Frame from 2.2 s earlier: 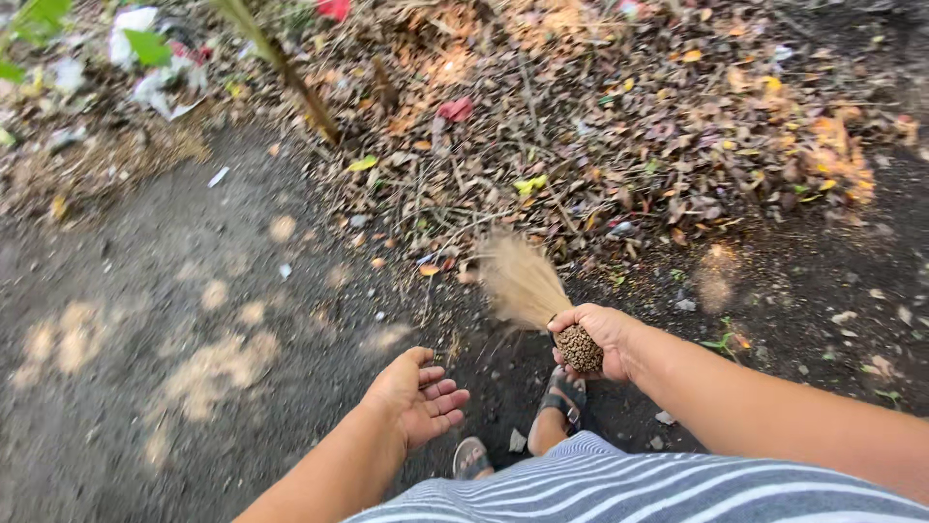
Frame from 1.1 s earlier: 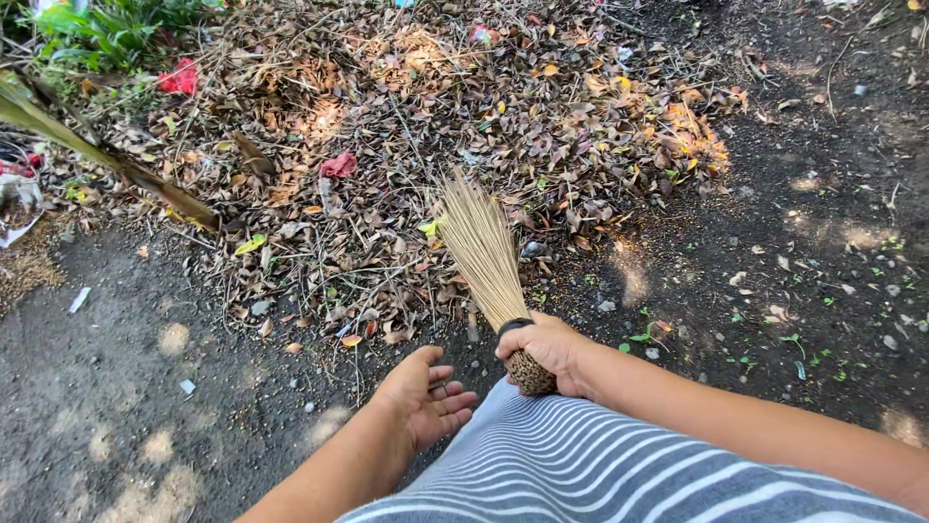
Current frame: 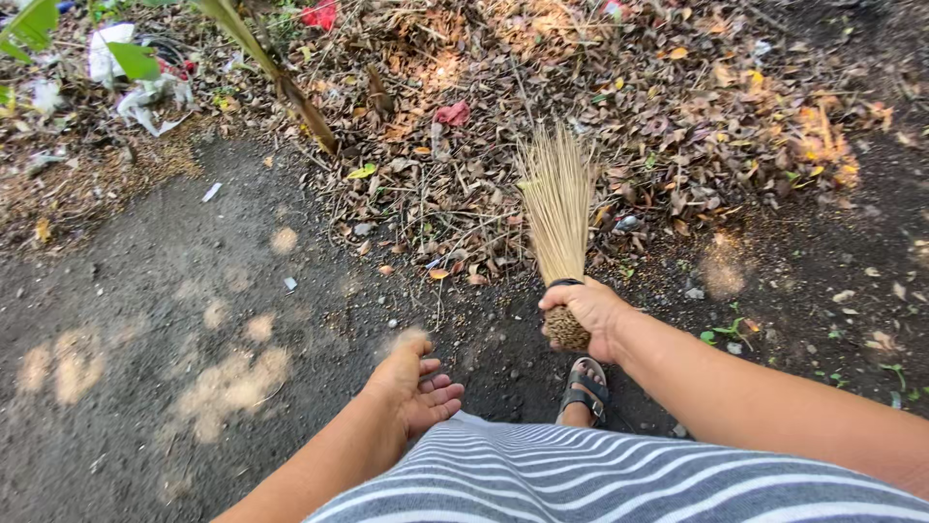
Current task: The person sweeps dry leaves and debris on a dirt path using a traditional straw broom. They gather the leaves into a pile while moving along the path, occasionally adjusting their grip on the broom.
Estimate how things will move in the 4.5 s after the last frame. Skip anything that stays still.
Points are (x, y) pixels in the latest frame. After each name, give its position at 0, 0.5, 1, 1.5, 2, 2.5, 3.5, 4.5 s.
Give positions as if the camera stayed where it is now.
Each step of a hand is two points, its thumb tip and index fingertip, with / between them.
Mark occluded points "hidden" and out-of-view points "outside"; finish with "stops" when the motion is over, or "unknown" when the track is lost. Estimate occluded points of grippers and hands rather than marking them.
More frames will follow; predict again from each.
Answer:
straw broom: (560, 244) (460, 362) (539, 246) (463, 345) (525, 217) (482, 332) (452, 307) (232, 313)
left hand: (429, 341)/(441, 363) (413, 341)/(430, 359) (398, 336)/(416, 354) (387, 332)/(405, 352) (424, 294)/(439, 315) (444, 299)/(452, 322) (363, 291)/(381, 313) (281, 289)/(292, 298)
right hand: (545, 303)/(552, 294) (495, 355)/(490, 370) (532, 290)/(536, 294) (497, 313)/(495, 335) (515, 284)/(525, 263) (513, 329)/(510, 341) (473, 302)/(474, 315) (386, 260)/(411, 279)

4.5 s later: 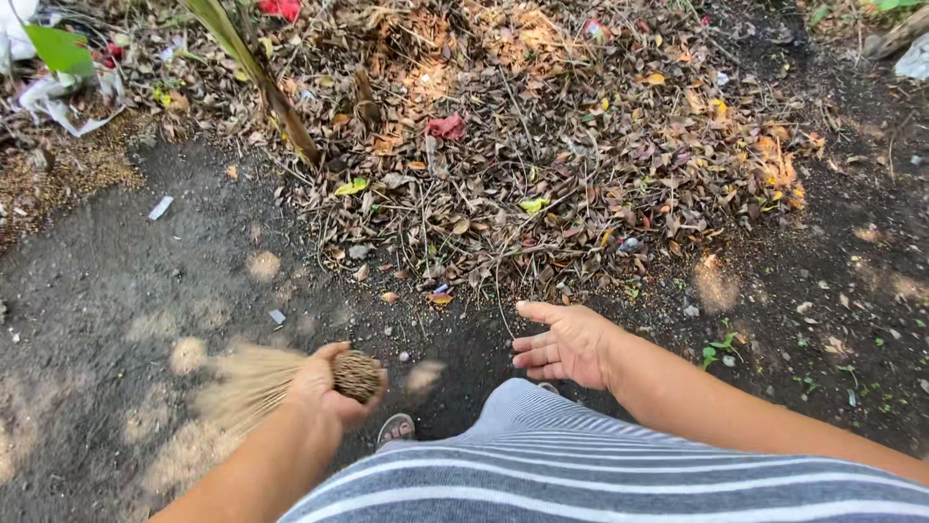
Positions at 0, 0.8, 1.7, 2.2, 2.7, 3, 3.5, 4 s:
straw broom: (283, 381) (369, 313) (377, 210) (335, 289) (425, 168) (322, 252) (411, 121) (427, 180)
left hand: (343, 342)/(356, 351) (372, 331)/(377, 335) (350, 238)/(370, 249) (331, 264)/(344, 267) (394, 184)/(414, 197) (324, 222)/(332, 237) (391, 136)/(399, 153) (422, 203)/(425, 211)
right hand: (523, 307)/(524, 322) (493, 323)/(494, 340) (488, 279)/(481, 297) (529, 255)/(523, 273) (541, 237)/(529, 255) (528, 222)/(519, 241) (512, 234)/(504, 255) (509, 292)/(501, 307)

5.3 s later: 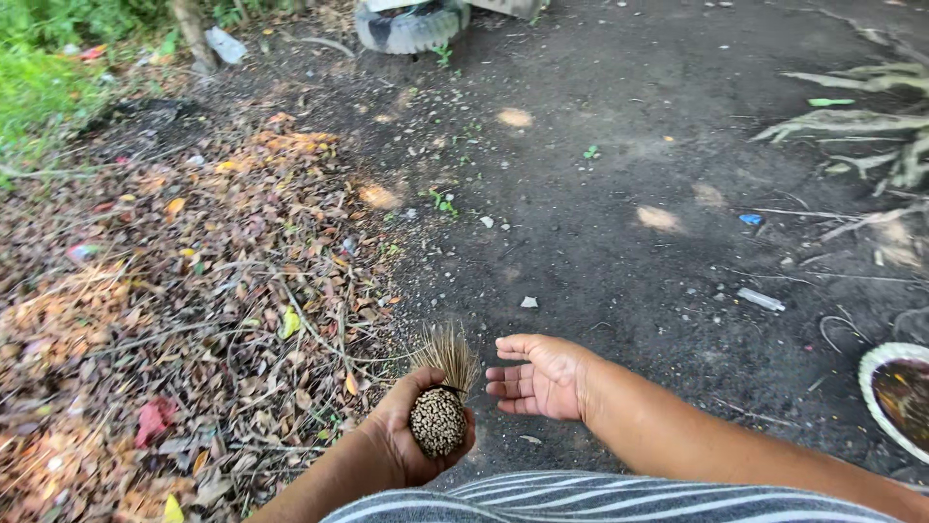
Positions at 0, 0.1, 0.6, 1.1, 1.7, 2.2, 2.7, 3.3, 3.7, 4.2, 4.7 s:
straw broom: (443, 389) (449, 395) (351, 445) (281, 418) (295, 445) (274, 429) (317, 502) (334, 425) (345, 405) (127, 382) (373, 333)
left hand: (443, 375)/(457, 393) (455, 384)/(470, 403) (333, 447)/(343, 458) (325, 416)/(339, 424) (267, 444)/(276, 459) (321, 438)/(331, 444) (295, 499)/(311, 506) (359, 433)/(368, 445) (335, 398)/(346, 411) (211, 362)/(228, 367) (379, 339)/(385, 352)
right hand: (501, 344)/(499, 356) (500, 348)/(498, 360) (475, 407)/(480, 416) (435, 403)/(442, 414) (445, 423)/(453, 432) (449, 426)/(457, 438) (462, 427)/(468, 435) (441, 400)/(450, 407) (443, 378)/(451, 388) (428, 340)/(434, 349) (463, 325)/(468, 336)

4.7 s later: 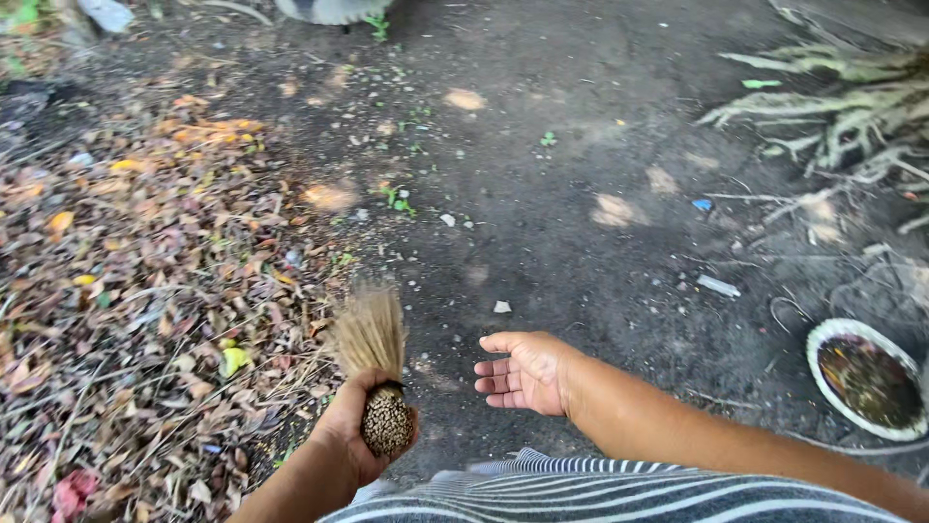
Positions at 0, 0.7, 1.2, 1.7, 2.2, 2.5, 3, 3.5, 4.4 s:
straw broom: (377, 366) (440, 335) (402, 385) (335, 378) (275, 366) (243, 348) (297, 309) (366, 271) (338, 233)
left hand: (386, 372)/(395, 385) (453, 344)/(467, 356) (388, 379)/(398, 388) (398, 362)/(409, 367) (311, 358)/(321, 364) (311, 340)/(322, 346) (300, 304)/(313, 311) (405, 268)/(416, 277) (369, 231)/(378, 239)
right hand: (484, 344)/(486, 352) (505, 330)/(505, 341) (514, 326)/(515, 336) (489, 334)/(496, 342) (442, 338)/(452, 346) (425, 321)/(438, 330) (419, 281)/(429, 295) (449, 238)/(456, 249) (465, 207)/(469, 221)

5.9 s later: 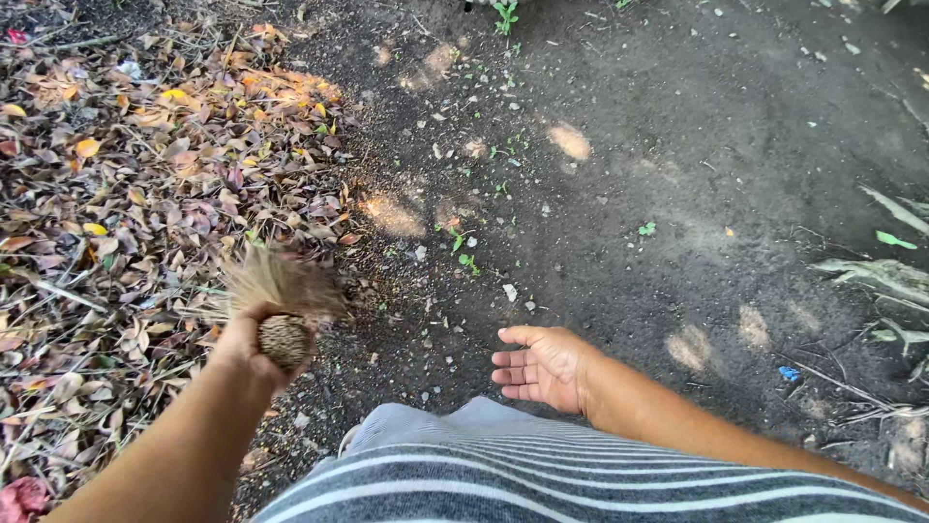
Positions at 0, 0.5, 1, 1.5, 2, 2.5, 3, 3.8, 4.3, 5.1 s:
straw broom: (279, 308) (311, 265) (233, 289) (391, 263) (243, 255) (446, 232) (339, 197) (330, 185) (371, 175) (472, 168)
left hand: (277, 309)/(286, 311) (361, 281)/(371, 289) (279, 295)/(291, 305) (411, 275)/(418, 286) (295, 256)/(306, 266) (446, 229)/(454, 242) (410, 213)/(411, 221) (403, 182)/(408, 193) (397, 184)/(399, 190) (469, 157)/(470, 179)
right hand: (502, 335)/(504, 345) (488, 303)/(489, 314) (470, 292)/(473, 304) (462, 285)/(466, 296) (466, 285)/(465, 300) (512, 234)/(509, 247) (546, 207)/(543, 220) (558, 184)/(554, 196) (569, 179)/(566, 192) (565, 152)/(562, 166)

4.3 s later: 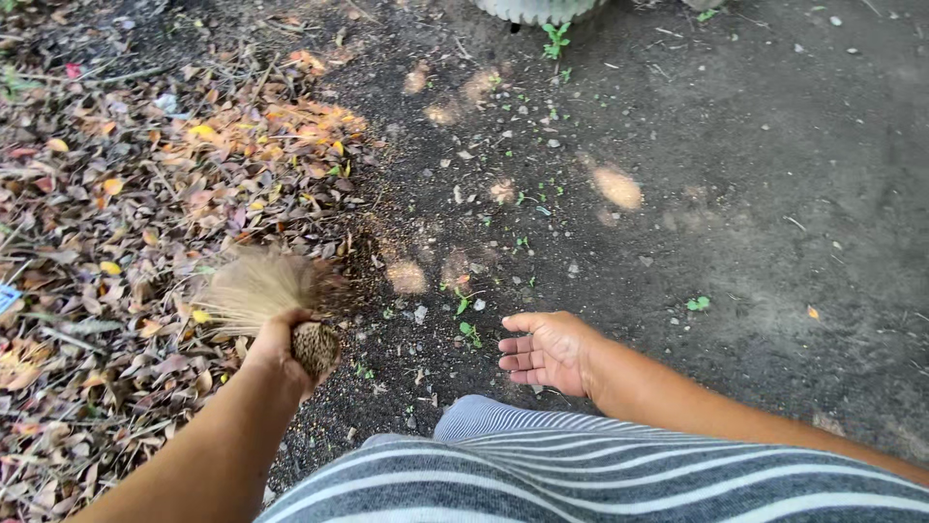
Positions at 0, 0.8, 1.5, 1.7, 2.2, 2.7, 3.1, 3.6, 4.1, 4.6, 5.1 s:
straw broom: (283, 305) (399, 295) (265, 231) (389, 233) (211, 227) (387, 221) (289, 232) (432, 194) (318, 213) (396, 183) (449, 195)
left hand: (313, 312)/(321, 315) (391, 287)/(401, 303) (343, 232)/(356, 242) (409, 233)/(413, 246) (270, 236)/(284, 240) (406, 223)/(413, 236) (313, 239)/(322, 247) (452, 196)/(459, 208) (364, 213)/(369, 222) (422, 177)/(430, 188) (472, 192)/(482, 206)
right hand: (506, 324)/(508, 332) (505, 286)/(507, 296) (481, 256)/(472, 269) (474, 254)/(472, 264) (457, 243)/(457, 255) (450, 235)/(454, 244) (478, 216)/(481, 230) (494, 179)/(498, 190) (513, 169)/(516, 178) (498, 151)/(500, 161) (497, 158)/(500, 167)

